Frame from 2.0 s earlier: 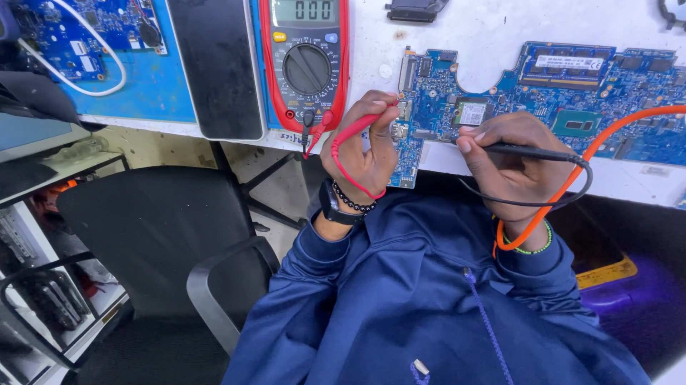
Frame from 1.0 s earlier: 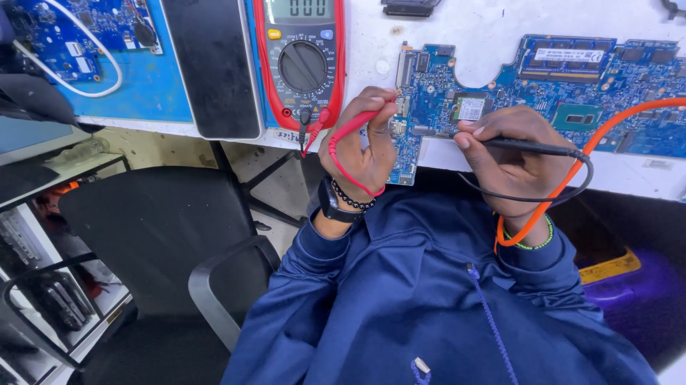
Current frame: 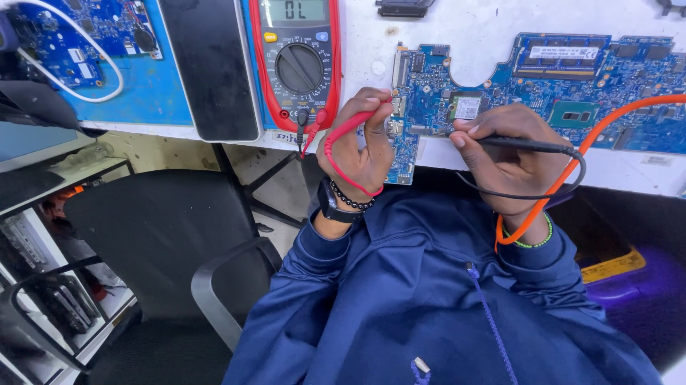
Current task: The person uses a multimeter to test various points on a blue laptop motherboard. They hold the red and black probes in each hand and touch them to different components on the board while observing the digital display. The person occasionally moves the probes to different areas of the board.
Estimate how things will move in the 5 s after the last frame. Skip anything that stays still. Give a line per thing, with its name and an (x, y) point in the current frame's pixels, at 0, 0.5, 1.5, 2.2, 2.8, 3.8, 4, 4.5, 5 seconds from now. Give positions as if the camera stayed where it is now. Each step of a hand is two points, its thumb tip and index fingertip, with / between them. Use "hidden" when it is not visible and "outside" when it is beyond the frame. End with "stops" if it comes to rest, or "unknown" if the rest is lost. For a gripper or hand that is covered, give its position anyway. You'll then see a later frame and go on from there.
black multimeter probe: (512, 142) (512, 142) (511, 144) (510, 143) (509, 144) (472, 183) (481, 160) (483, 155) (478, 159)
right hand: (457, 124)/(473, 132) (456, 126)/(472, 134) (457, 127)/(473, 135) (455, 127)/(471, 135) (453, 130)/(471, 135) (438, 183)/(454, 184) (451, 159)/(478, 140) (434, 147)/(450, 147) (433, 148)/(445, 148)

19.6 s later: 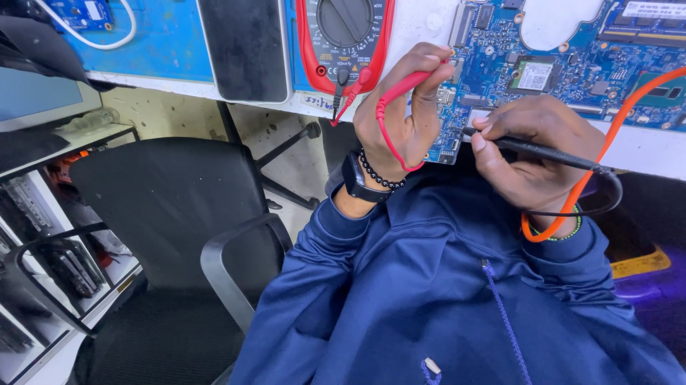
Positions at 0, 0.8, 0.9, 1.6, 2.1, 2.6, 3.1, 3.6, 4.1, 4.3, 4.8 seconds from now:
red multimeter probe: (412, 80) (411, 81) (411, 82) (412, 74) (409, 68) (394, 81) (424, 94) (401, 51) (429, 80) (448, 89) (458, 105)
black multimeter probe: (528, 148) (526, 149) (526, 150) (537, 145) (537, 168) (679, 119) outside outside outside outside outside
left hand: (444, 73)/(441, 61) (443, 76)/(442, 62) (443, 75)/(443, 64) (449, 62)/(448, 54) (450, 62)/(439, 54) (434, 80)/(429, 68) (453, 86)/(461, 53) (416, 58)/(423, 29) (460, 73)/(457, 34) (465, 96)/(470, 57) (490, 96)/(502, 62)
right hand: (475, 129)/(489, 131) (473, 131)/(485, 134) (472, 131)/(483, 134) (477, 132)/(497, 132) (478, 169)/(490, 154) (632, 100)/outside outside outside outside (678, 116)/outside outside

